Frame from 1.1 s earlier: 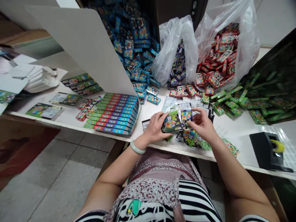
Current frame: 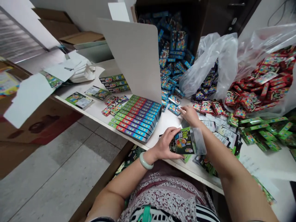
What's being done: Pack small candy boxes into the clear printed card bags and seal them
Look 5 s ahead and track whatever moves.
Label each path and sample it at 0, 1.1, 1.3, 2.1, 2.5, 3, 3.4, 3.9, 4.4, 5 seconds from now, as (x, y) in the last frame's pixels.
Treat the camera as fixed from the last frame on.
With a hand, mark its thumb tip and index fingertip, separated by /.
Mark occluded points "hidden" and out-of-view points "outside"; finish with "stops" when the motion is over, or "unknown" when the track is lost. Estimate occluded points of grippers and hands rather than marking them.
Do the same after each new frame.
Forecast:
clear printed card bag being filled with candy: (184, 141) (194, 141) (195, 143) (196, 142) (195, 169) (197, 181) (196, 180) (196, 183) (194, 181) (194, 174)
small blue candy box: (174, 109) (210, 142) (211, 144) (206, 138) hidden hidden hidden hidden hidden hidden
left hand: (183, 160)/(181, 128) (190, 154)/(193, 130) (189, 155)/(193, 130) (196, 157)/(193, 130) (193, 160)/(191, 138) (197, 152)/(196, 149) (202, 155)/(197, 153) (201, 160)/(195, 159) (197, 161)/(194, 155) (193, 151)/(192, 148)
right hand: (180, 111)/(180, 111) (213, 147)/(213, 132) (214, 148)/(214, 134) (207, 151)/(206, 137) (210, 156)/(215, 149) (214, 160)/(216, 158) (210, 159)/(211, 158) (210, 162)/(209, 159) (206, 165)/(206, 165) (261, 166)/(259, 164)

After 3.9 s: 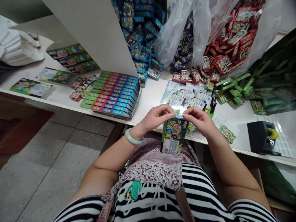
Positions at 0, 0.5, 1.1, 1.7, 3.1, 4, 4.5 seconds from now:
clear printed card bag being filled with candy: (174, 135) (174, 135) (175, 133) (178, 133) (177, 120) (101, 60) (97, 69)
left hand: (177, 115)/(173, 118) (175, 120)/(173, 116) (173, 115)/(172, 113) (178, 117)/(175, 115) (162, 128)/(171, 124) (114, 89)/(116, 86) (112, 92)/(115, 91)
right hand: (183, 115)/(185, 116) (183, 121)/(183, 121) (228, 118)/(227, 117) (224, 114)/(226, 117) unknown

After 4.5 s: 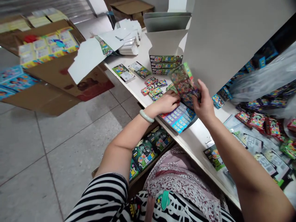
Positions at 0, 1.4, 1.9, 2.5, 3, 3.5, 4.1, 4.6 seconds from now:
filled green candy display box: (179, 113) (184, 110) (194, 113) (193, 122) (201, 117) (199, 120) (196, 116) (197, 117)
left hand: (179, 104)/(180, 104) (170, 100)/(172, 96) (179, 99)/(177, 95) (182, 106)/(178, 103) (186, 111)/(186, 91) (178, 121)/(178, 107) (174, 127)/(171, 113) (173, 121)/(166, 103)
right hand: (194, 97)/(193, 83) (203, 115)/(202, 107) unknown

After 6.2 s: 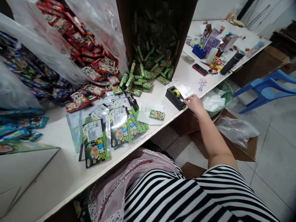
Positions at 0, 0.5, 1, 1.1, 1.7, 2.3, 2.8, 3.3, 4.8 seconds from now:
right hand: (184, 101)/(184, 102) (186, 104)/(187, 107) (149, 120)/(149, 120) (91, 151)/(91, 150) outside outside outside outside (7, 194)/(11, 199)

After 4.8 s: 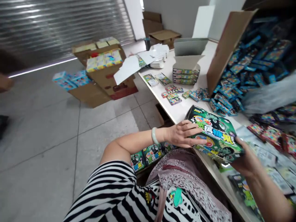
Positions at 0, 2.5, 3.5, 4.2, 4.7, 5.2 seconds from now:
filled green candy display box: (214, 134) (163, 78) stops
empty display box with white interior: (186, 70) (186, 70) (191, 49) (170, 111) (166, 112) (165, 104)
flat empty printed card bag: (151, 80) (182, 116) (187, 115) (191, 115) (195, 115) (195, 115)
flat empty printed card bag: (163, 78) (193, 103) (202, 107) (203, 116) (201, 110) (200, 106)
left hand: (190, 149)/(203, 145) (157, 78)/(152, 73) (191, 48)/(191, 46) (160, 124)/(164, 123) (156, 129)/(159, 129) (157, 119)/(159, 119)
right hand: (227, 139)/(220, 137) (170, 107)/(172, 99) (186, 124)/(186, 113) unknown

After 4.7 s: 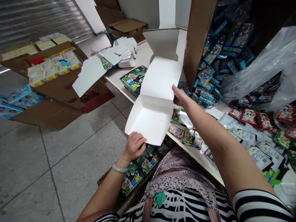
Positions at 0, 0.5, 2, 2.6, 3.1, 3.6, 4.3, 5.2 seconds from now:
empty display box with white interior: (150, 120) (147, 112) (155, 101) (156, 106) (156, 105) (163, 105) (161, 104) (162, 121)
flat empty printed card bag: (183, 118) (183, 118) hidden (206, 128) stops
flat empty printed card bag: (187, 111) (184, 105) (188, 105) (188, 105) (186, 106) (213, 117) (233, 124) (233, 124)
small red candy box: (176, 131) (176, 131) (176, 131) (176, 131) (176, 131) (176, 131) (174, 127) (189, 133)
left hand: (143, 143)/(147, 142) (142, 132)/(144, 131) (141, 116)/(141, 115) (154, 124)/(155, 124) (152, 122)/(153, 123) (160, 122)/(161, 123) (155, 120)/(153, 121) (162, 139)/(161, 141)
right hand: (170, 81)/(167, 90) (191, 111)/(192, 108) (184, 117)/(177, 109) (206, 129)/(204, 123) (192, 115)/(192, 103) (216, 128)/(218, 113) (176, 133)/(174, 124) (191, 129)/(190, 121)

